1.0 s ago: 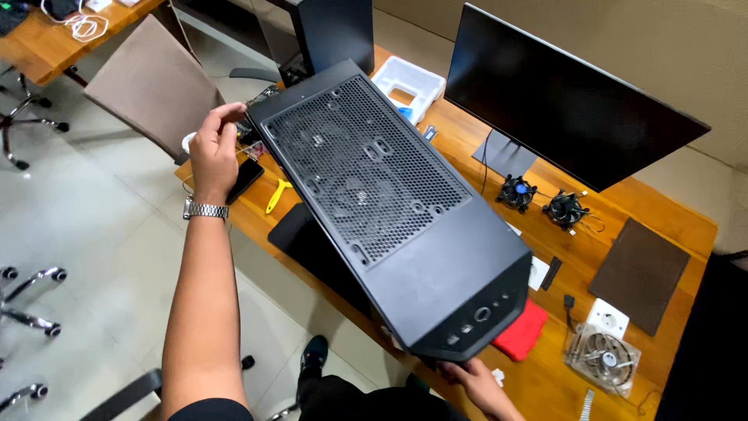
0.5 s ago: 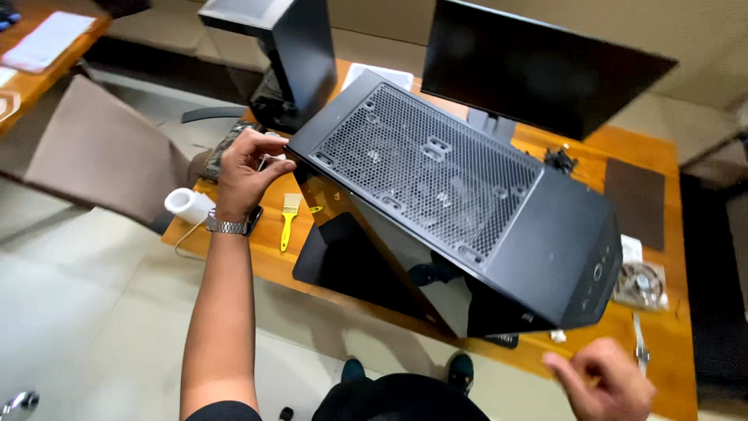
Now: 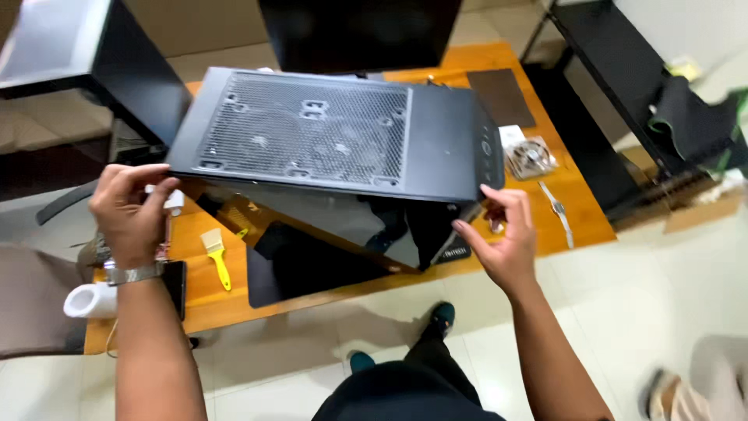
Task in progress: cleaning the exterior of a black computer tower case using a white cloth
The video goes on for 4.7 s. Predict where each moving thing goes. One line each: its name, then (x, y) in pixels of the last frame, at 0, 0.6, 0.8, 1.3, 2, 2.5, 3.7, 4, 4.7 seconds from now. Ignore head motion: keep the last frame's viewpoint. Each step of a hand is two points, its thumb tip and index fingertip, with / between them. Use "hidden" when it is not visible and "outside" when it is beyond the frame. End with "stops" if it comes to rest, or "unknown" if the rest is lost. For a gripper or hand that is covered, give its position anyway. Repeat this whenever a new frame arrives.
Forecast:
left hand: (181, 177)/(167, 169) (188, 176)/(169, 170) (184, 170)/(169, 166) (197, 222)/(198, 221) (276, 269)/(277, 260) (268, 259)/(273, 255) (192, 172)/(170, 151) (161, 178)/(165, 160) (247, 251)/(251, 241)
right hand: (459, 225)/(484, 192) (501, 207)/(496, 201) (484, 251)/(482, 253) (416, 277)/(410, 272) (424, 282)/(420, 279) (432, 288)/(426, 280) (463, 200)/(485, 205) (473, 215)/(490, 191) (447, 262)/(444, 256)

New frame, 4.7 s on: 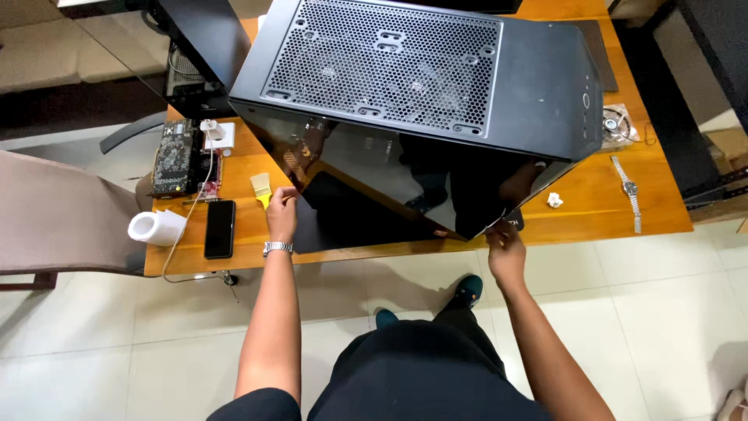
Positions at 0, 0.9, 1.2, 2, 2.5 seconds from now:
black computer tower case: (409, 111) (409, 111) (409, 111) (409, 111) (403, 96)
left hand: (292, 197)/(297, 188) (304, 206)/(307, 204) (301, 208)/(304, 202) (267, 183)/(272, 170) (226, 123)/(218, 130)
right hand: (496, 231)/(494, 225) (467, 257)/(468, 245) (466, 256)/(467, 242) (517, 218)/(544, 192) (537, 209)/(598, 142)

